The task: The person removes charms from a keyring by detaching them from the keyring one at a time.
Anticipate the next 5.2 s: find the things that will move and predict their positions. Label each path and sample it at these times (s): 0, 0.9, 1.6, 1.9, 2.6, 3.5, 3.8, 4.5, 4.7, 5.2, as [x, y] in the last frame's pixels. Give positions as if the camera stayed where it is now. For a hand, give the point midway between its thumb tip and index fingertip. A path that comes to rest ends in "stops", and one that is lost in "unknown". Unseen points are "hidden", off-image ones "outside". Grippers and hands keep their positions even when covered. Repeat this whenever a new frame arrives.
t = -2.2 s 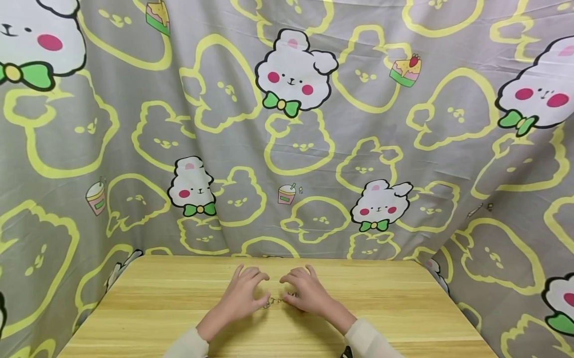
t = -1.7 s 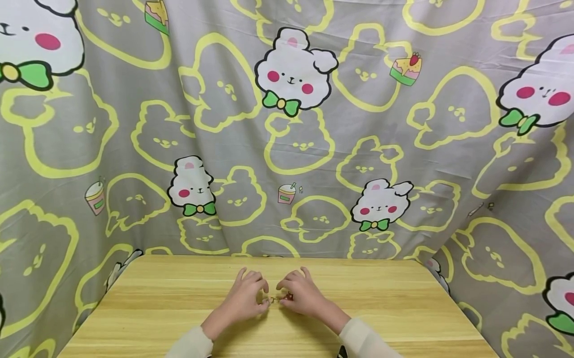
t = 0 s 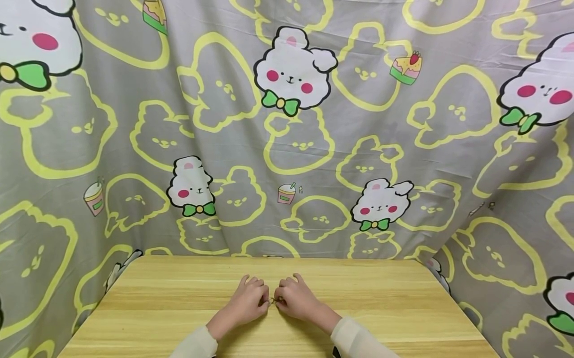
silver key on a keyring: [269, 302] [269, 302] [269, 299] [271, 292] [268, 281] [265, 278] [265, 280] [266, 280] [269, 281] [271, 284]
red cartoon figure charm: [281, 299] hidden hidden [289, 293] [281, 288] stops
left hand: [266, 305] [267, 303] [267, 294] [268, 286] [270, 274] [270, 268] [271, 270] [273, 273] [274, 274] [277, 277]
right hand: [277, 305] [277, 302] [278, 292] [278, 285] [278, 273] stops

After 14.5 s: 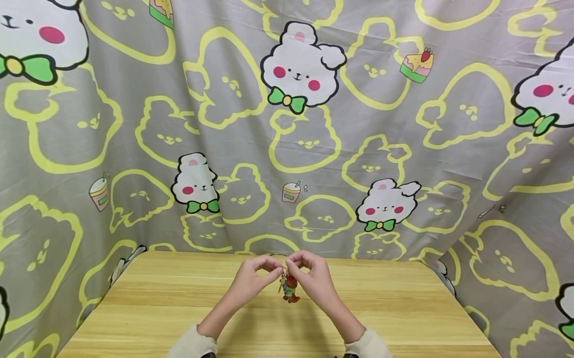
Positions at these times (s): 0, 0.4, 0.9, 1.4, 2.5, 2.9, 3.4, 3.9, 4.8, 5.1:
red cartoon figure charm: [291, 289] [287, 291] [289, 290] [291, 294] [306, 307] [305, 303] [303, 297] [298, 297] stops
left hand: [283, 272] [286, 278] [283, 275] [282, 278] [275, 295] [275, 295] [276, 284] [279, 277] [279, 275] [280, 280]
right hand: [286, 266] [284, 267] [285, 267] [286, 269] [284, 288] [284, 288] [283, 280] [284, 275] stops

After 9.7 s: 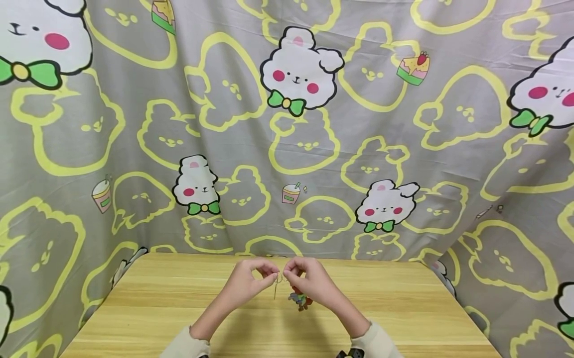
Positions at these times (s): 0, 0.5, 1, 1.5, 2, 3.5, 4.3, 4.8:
silver key on a keyring: [276, 284] [278, 286] [279, 284] [278, 281] [275, 279] [267, 285] [264, 296] [264, 301]
red cartoon figure charm: [300, 297] [302, 296] [302, 296] [302, 297] [300, 294] [301, 302] [306, 315] [304, 318]
left hand: [279, 277] [279, 280] [280, 276] [278, 272] [277, 272] [268, 276] [266, 286] [265, 292]
right hand: [284, 278] [285, 276] [286, 276] [286, 278] [287, 274] [297, 276] [302, 284] [299, 290]

